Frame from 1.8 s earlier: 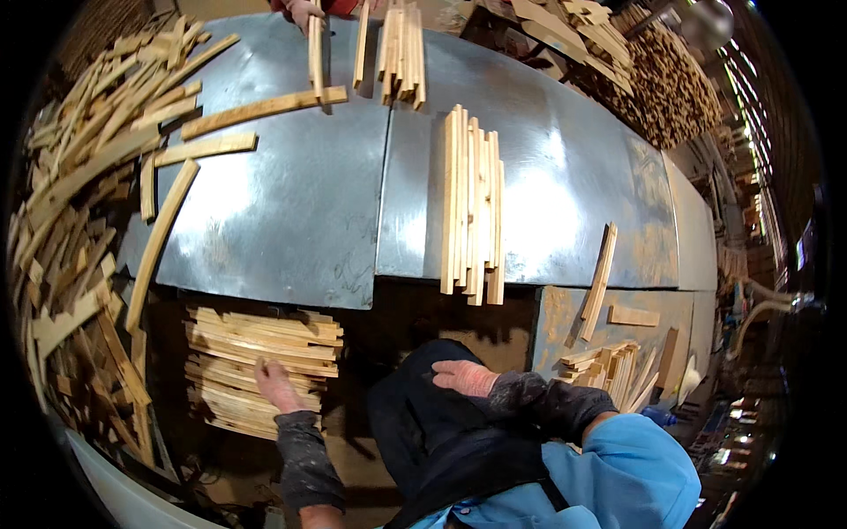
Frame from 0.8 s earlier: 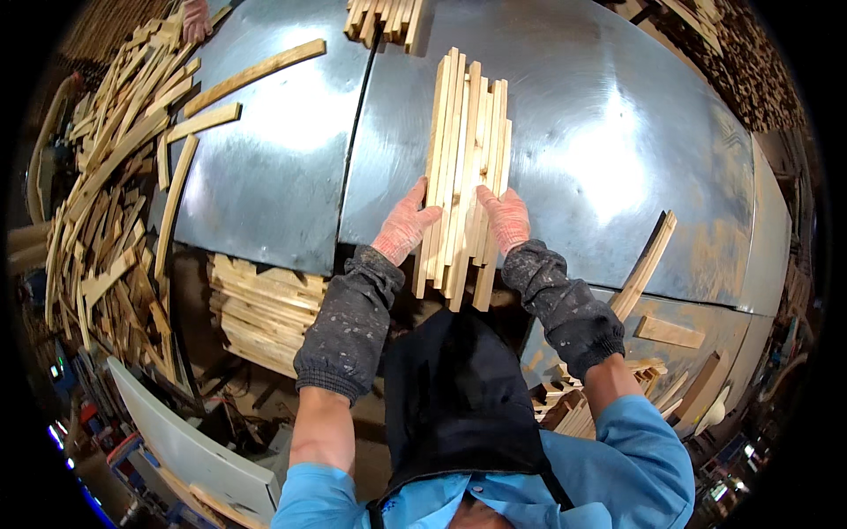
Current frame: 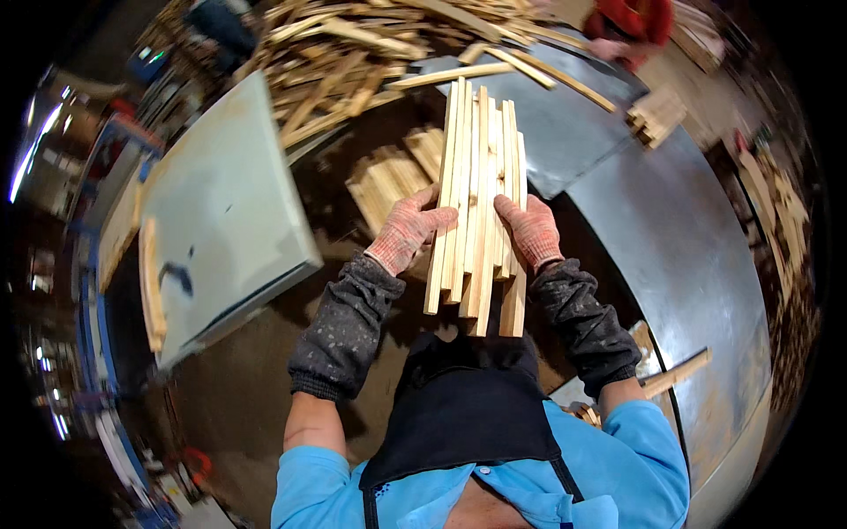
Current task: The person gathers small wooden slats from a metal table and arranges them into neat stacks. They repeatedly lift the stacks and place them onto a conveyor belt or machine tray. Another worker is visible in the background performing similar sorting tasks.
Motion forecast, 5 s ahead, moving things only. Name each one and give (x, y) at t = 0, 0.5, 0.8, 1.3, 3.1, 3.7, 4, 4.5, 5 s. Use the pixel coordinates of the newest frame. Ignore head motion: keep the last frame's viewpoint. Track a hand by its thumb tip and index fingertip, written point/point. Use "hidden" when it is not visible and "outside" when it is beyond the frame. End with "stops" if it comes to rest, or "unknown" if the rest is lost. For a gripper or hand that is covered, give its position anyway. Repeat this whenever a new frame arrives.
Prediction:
bundle of wooden slats: (478, 205) (346, 209) (308, 226) (268, 228) (237, 232) stops
single wooden slat: hidden hidden hidden hidden (197, 224) (221, 212) (230, 216) (255, 240) (309, 283)
left hand: (456, 209)/(456, 188) (325, 229)/(326, 219) (295, 243)/(294, 234) (247, 239)/(245, 234) (203, 222)/(213, 220) (229, 211)/(237, 214) (236, 210)/(245, 212) (250, 240)/(271, 247) (298, 296)/(308, 299)
right hand: (497, 200)/(499, 200) (350, 204)/(374, 199) (308, 223)/(331, 216) (271, 223)/(288, 215) (221, 251)/(222, 252) (243, 242)/(238, 246) (245, 246)/(240, 251) (251, 286)/(245, 292) (289, 345)/(288, 331)

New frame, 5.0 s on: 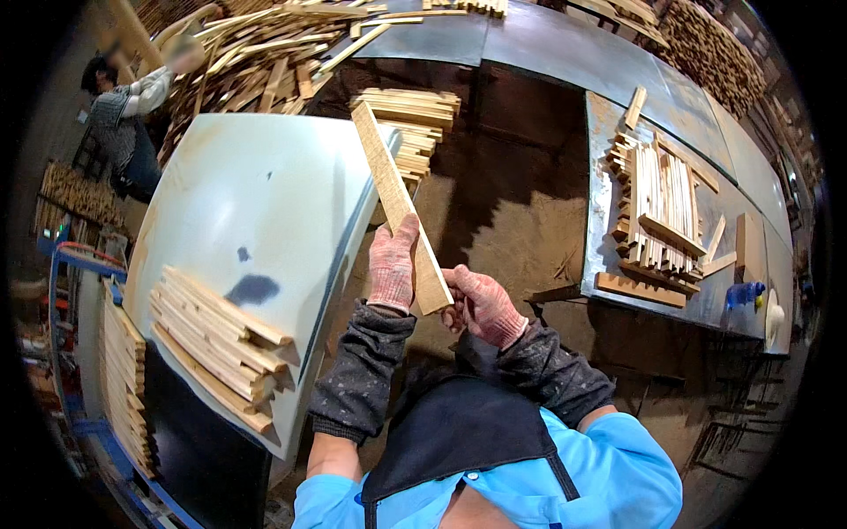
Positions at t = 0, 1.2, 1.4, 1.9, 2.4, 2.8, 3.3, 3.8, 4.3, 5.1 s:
single wooden slat: (400, 205) (622, 140) (616, 130) (625, 117) (622, 112) (621, 120) (625, 114) stops
left hand: (410, 214)/(411, 226) (483, 167)/(481, 173) (483, 151)/(477, 155) (502, 137)/(497, 139) (517, 105)/(516, 107) (515, 123)/(509, 131) (516, 116)/(511, 122) (497, 96)/(491, 103) (496, 48)/(494, 53) (464, 30)/(462, 34)
right hand: (459, 265)/(427, 278) (606, 173)/(600, 176) (600, 163)/(595, 167) (599, 145)/(593, 149) (616, 127)/(612, 129) (621, 147)/(619, 149) (606, 138)/(602, 144) (568, 102)/(564, 109) (535, 68)/(533, 74) (487, 20)/(495, 25)

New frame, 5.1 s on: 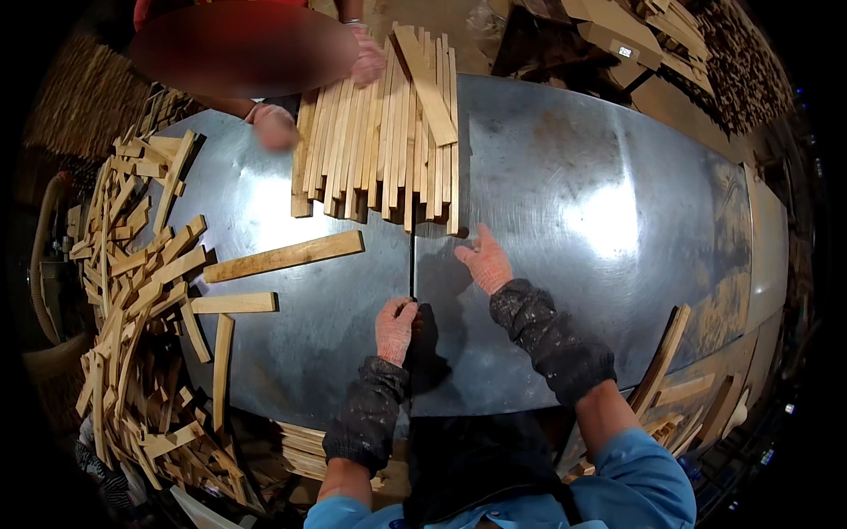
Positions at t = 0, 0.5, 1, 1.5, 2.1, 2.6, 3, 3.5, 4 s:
wide bundle of wooden slats: (384, 136) (384, 136) (384, 136) (384, 125) (398, 121) (406, 120) (464, 195) (514, 297) (529, 319)
left hand: (413, 305)/(413, 301) (392, 275)/(386, 269) (388, 273)/(383, 268) (363, 226)/(334, 223) (372, 219)/(345, 212) (378, 215)/(340, 175) (427, 298)/(391, 257) (462, 383)/(431, 352) (539, 391)/(530, 377)
right hand: (458, 251)/(478, 228) (430, 226)/(464, 197) (422, 223)/(465, 190) (439, 222)/(475, 188) (444, 214)/(480, 179) (446, 216)/(480, 179) (494, 304)/(524, 266) (521, 388)/(552, 359) (538, 387)/(566, 358)

